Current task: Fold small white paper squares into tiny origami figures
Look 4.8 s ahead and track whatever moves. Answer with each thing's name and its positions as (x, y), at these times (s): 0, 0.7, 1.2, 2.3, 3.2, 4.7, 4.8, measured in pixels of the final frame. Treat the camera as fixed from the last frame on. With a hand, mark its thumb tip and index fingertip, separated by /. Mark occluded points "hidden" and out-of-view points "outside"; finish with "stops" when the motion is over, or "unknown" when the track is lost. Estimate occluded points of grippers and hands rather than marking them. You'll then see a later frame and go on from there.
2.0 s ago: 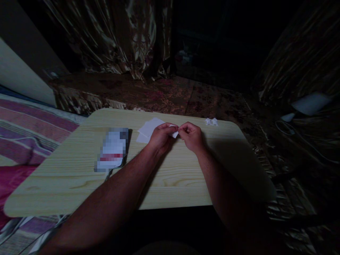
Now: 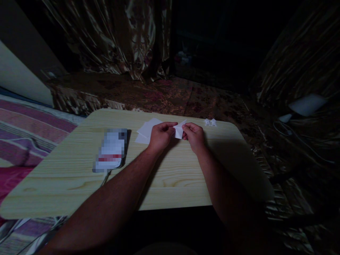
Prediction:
right hand: (183, 125)/(182, 129) (177, 131)/(183, 128) (178, 131)/(182, 123) (185, 130)/(182, 128) (181, 132)/(182, 126) (183, 128)/(185, 128) (183, 128)/(185, 128)

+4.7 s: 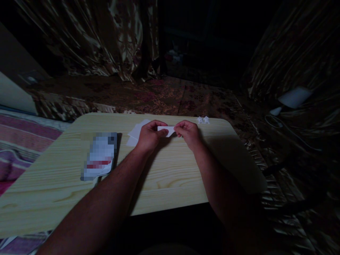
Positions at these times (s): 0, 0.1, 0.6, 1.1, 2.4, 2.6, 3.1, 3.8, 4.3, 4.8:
left hand: (170, 131)/(166, 126) (170, 130)/(166, 126) (166, 129)/(163, 124) (170, 132)/(169, 131) (167, 132)/(167, 132) (168, 132)/(168, 134) (166, 129)/(164, 133) (166, 129)/(165, 130) (166, 130)/(165, 128) (161, 128)/(162, 122)
right hand: (175, 128)/(176, 128) (175, 128)/(176, 128) (182, 124)/(181, 124) (173, 130)/(172, 131) (170, 132)/(171, 132) (170, 132)/(171, 134) (174, 129)/(174, 132) (174, 126)/(176, 129) (173, 128)/(175, 128) (168, 135)/(170, 123)

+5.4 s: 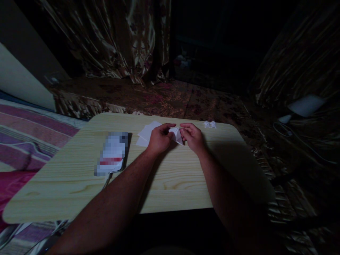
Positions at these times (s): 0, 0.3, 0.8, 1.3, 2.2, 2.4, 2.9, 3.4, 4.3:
left hand: (172, 134)/(176, 126) (170, 132)/(170, 122) (174, 134)/(176, 126) (174, 131)/(177, 129) (175, 128)/(175, 127) (176, 129)/(176, 127) (182, 137)/(180, 125) (182, 138)/(180, 124) (178, 132)/(177, 131)
right hand: (182, 130)/(181, 126) (176, 137)/(179, 126) (180, 133)/(179, 127) (180, 134)/(179, 130) (179, 135)/(178, 129) (178, 135)/(177, 131) (180, 132)/(179, 130) (182, 130)/(181, 130) (179, 134)/(179, 129)

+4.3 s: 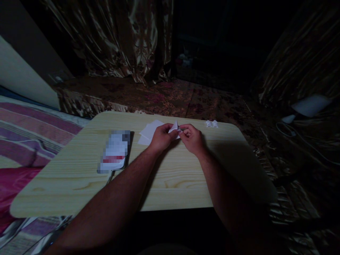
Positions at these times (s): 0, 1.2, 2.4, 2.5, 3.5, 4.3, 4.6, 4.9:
folded white paper: (175, 128) (181, 135) (181, 136) (181, 136) (178, 137) (179, 129) (179, 135) (180, 135)
left hand: (179, 131)/(178, 130) (180, 135)/(181, 128) (180, 136)/(177, 131) (180, 135)/(178, 131) (178, 136)/(179, 137) (176, 130)/(175, 130) (178, 132)/(178, 132) (178, 131)/(178, 133)
right hand: (181, 133)/(180, 128) (186, 133)/(184, 129) (183, 135)/(186, 130) (184, 135)/(185, 129) (183, 136)/(181, 136) (182, 131)/(184, 132) stops

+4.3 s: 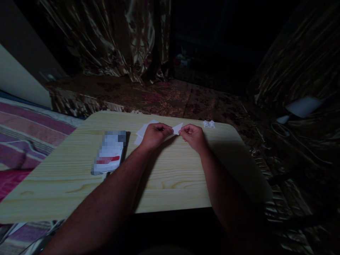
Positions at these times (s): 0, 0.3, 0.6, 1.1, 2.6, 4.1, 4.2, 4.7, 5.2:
folded white paper: (176, 129) (176, 136) (177, 136) (177, 137) (180, 131) stops

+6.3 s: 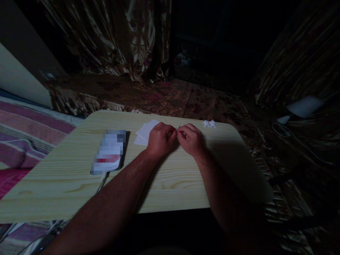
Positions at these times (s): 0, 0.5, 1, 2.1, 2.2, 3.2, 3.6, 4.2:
left hand: (176, 133)/(176, 133) (175, 131)/(176, 131) (175, 128)/(174, 129) (176, 129)/(174, 124) (176, 128)/(174, 124) (177, 128)/(175, 128) stops
right hand: (181, 132)/(177, 134) (181, 131)/(178, 131) (181, 129)/(180, 130) (179, 129)/(181, 126) (180, 128)/(180, 127) stops

